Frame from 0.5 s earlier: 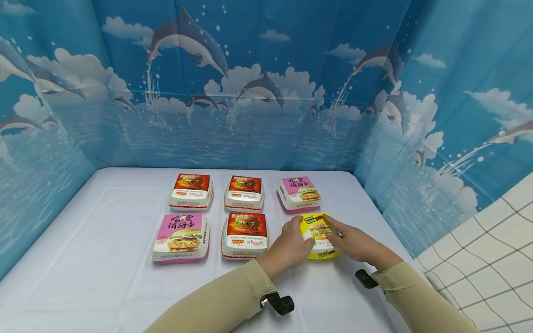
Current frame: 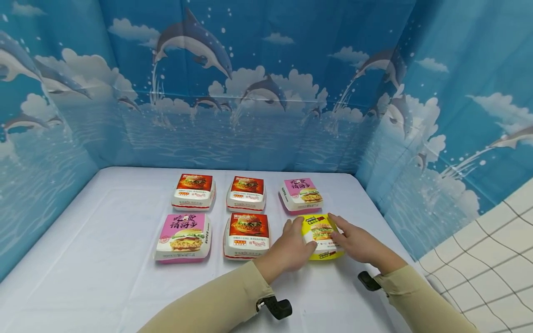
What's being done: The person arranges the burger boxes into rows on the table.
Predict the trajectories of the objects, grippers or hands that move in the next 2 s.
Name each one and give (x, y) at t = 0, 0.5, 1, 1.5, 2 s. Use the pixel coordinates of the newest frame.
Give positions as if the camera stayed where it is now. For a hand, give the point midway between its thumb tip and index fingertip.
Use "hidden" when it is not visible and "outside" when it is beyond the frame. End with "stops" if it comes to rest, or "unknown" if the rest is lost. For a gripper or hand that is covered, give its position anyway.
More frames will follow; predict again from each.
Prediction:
left hand: (317, 229) (306, 231) (261, 217) (242, 202) unknown
right hand: (335, 224) (332, 216) (315, 205) (291, 197) (274, 203)

